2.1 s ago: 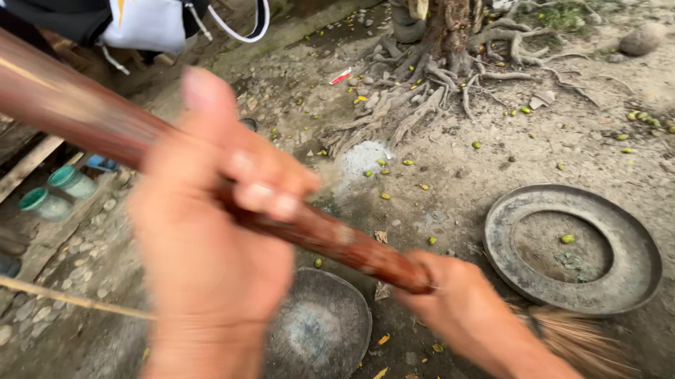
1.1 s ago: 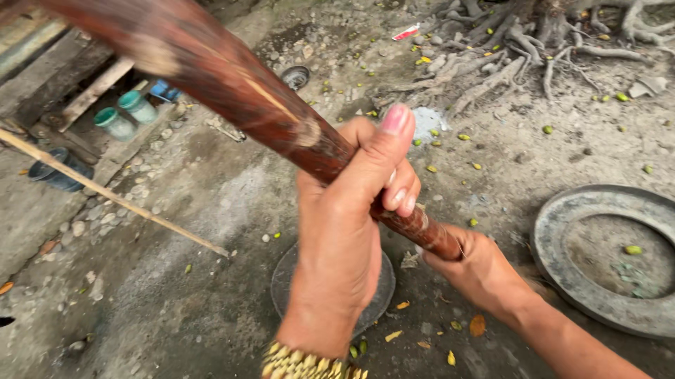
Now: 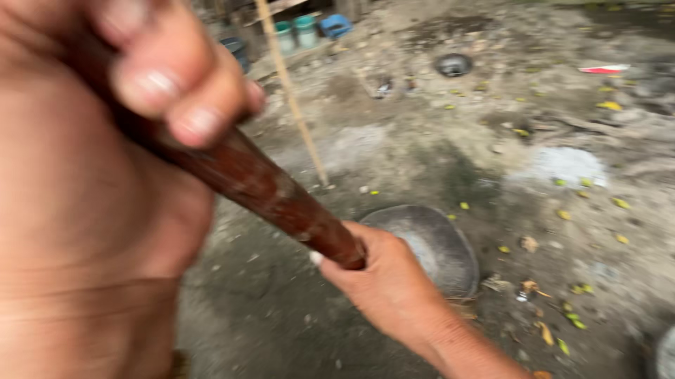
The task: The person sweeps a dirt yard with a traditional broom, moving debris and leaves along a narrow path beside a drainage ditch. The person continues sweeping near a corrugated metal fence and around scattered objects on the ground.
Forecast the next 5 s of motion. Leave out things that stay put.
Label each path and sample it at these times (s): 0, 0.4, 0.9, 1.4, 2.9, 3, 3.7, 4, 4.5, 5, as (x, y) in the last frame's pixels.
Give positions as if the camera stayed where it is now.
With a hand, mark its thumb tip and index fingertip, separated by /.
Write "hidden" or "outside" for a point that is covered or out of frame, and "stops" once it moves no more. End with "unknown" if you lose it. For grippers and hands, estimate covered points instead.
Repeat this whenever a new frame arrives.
stick broom with reddish-brown wooden handle: (280, 202) (244, 234) (427, 313) (663, 336) outside outside outside outside outside (659, 128)
left hand: outside/(179, 104) outside unknown
right hand: (320, 261)/(317, 241) (272, 293)/(291, 300) (398, 373)/(398, 350) (531, 349)/(523, 340) outside outside outside outside outside (585, 197)/(574, 185)

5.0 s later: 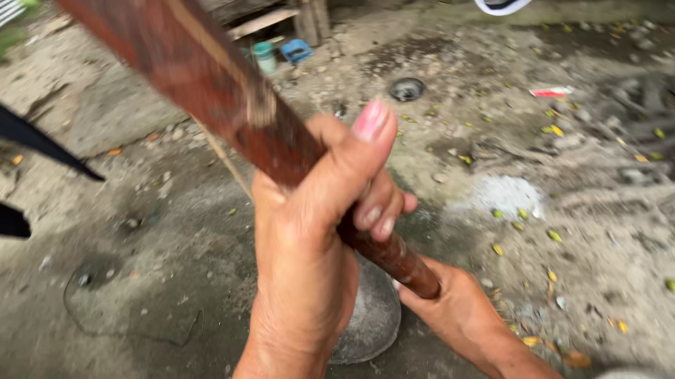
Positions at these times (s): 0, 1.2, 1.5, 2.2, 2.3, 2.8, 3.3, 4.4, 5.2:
stick broom with reddish-brown wooden handle: (388, 253) (290, 143) (330, 190) (211, 192) (204, 191) (281, 151) (373, 110) (499, 139) (501, 134)
left hand: (382, 98)/(349, 189) outside/(225, 64) (260, 83)/(280, 130) (142, 116)/(170, 148) (104, 111)/(137, 146) (220, 77)/(239, 107) (332, 25)/(342, 60) (500, 75)/(504, 96) (498, 64)/(502, 94)
right hand: (399, 288)/(397, 271) (318, 193)/(330, 193) (354, 231)/(356, 229) (236, 226)/(250, 220) (235, 227)/(253, 222) (297, 186)/(307, 186) (390, 151)/(403, 152) (491, 169)/(500, 161) (497, 166)/(496, 159)

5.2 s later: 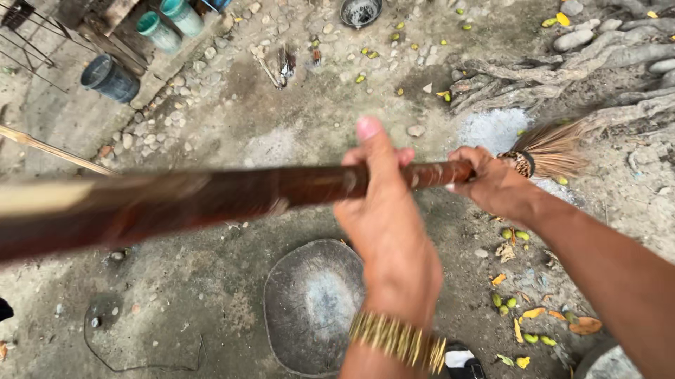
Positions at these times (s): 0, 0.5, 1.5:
stick broom with reddish-brown wooden handle: (427, 175) (437, 138) (391, 185)
left hand: (361, 119)/(388, 161) (365, 86)/(388, 110) (315, 126)/(323, 157)
right hand: (445, 186)/(443, 172) (476, 144)/(460, 129) (434, 194)/(423, 179)

